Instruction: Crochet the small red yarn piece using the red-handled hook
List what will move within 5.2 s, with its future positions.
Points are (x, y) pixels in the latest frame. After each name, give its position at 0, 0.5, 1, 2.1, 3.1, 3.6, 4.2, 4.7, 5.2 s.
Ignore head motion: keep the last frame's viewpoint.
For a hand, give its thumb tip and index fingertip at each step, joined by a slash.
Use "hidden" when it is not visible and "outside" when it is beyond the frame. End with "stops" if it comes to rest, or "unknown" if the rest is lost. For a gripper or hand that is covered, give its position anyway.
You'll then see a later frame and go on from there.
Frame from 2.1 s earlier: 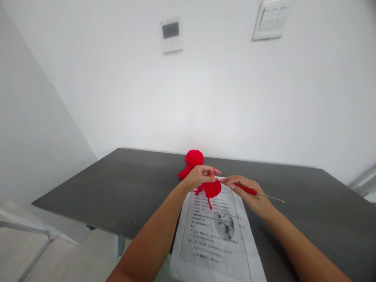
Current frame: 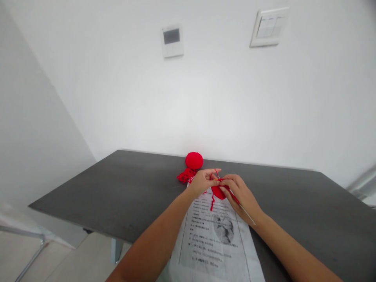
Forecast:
small red crochet piece: (219, 191) (214, 187) (212, 188) (215, 190) (216, 190) (214, 193) (204, 189) (201, 189) (201, 190)
red-handled crochet hook: (236, 199) (238, 198) (241, 195) (243, 193) (243, 198) (239, 199) (242, 198) (245, 198) (245, 194)
left hand: (224, 184)/(222, 170) (215, 181)/(217, 169) (213, 181)/(217, 174) (218, 186)/(220, 178) (218, 183)/(224, 176) (222, 188)/(224, 177) (213, 185)/(217, 178) (210, 186)/(214, 182) (211, 188)/(213, 185)
right hand: (223, 188)/(219, 186) (225, 189)/(219, 188) (226, 187)/(222, 188) (226, 185)/(221, 185) (227, 188)/(223, 189) (224, 190)/(219, 191) (225, 191)/(220, 190) (227, 193)/(221, 194) (227, 189)/(223, 191)

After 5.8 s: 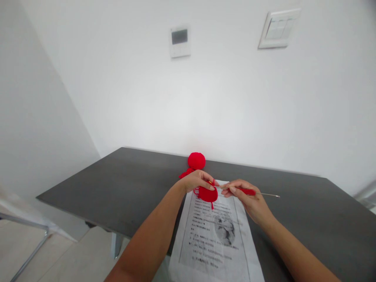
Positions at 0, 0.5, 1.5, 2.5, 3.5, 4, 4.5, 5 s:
small red crochet piece: (208, 193) (214, 196) (216, 191) (215, 192) (214, 192) (214, 191) (217, 189) (218, 188)
red-handled crochet hook: (248, 192) (243, 201) (251, 189) (252, 188) (251, 194) (244, 199) (241, 199) (235, 200)
left hand: (215, 190)/(217, 186) (220, 192)/(221, 187) (220, 186)/(222, 178) (219, 185)/(223, 178) (219, 186)/(222, 178) (216, 185)/(220, 181) (224, 182)/(223, 171) (222, 179)/(222, 172)
right hand: (230, 188)/(226, 188) (227, 193)/(220, 191) (232, 182)/(228, 184) (235, 181)/(231, 185) (232, 187)/(226, 189) (228, 190)/(223, 194) (228, 191)/(222, 185) (225, 192)/(217, 184)

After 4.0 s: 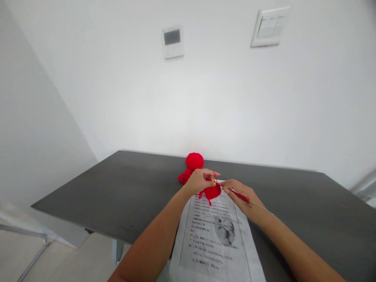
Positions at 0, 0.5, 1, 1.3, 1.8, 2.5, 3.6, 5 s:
red-handled crochet hook: (243, 198) (240, 199) (234, 200) (231, 200) (238, 195) (243, 194) (241, 197) (242, 194)
left hand: (215, 185)/(218, 181) (222, 182)/(221, 170) (220, 179)/(220, 171) (221, 179)/(218, 169) (215, 180)/(216, 169) (213, 183)/(215, 182) (219, 187)/(220, 180) (221, 184)/(222, 172)
right hand: (226, 190)/(221, 194) (226, 190)/(220, 185) (224, 191)/(215, 184) (222, 190)/(216, 185) (226, 189)/(218, 185) (229, 189)/(221, 190) (225, 190)/(218, 186) (226, 186)/(221, 186)

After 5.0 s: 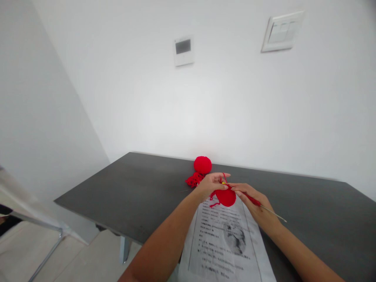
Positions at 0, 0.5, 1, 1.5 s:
red-handled crochet hook: (254, 201) (254, 202) (243, 206) (246, 210)

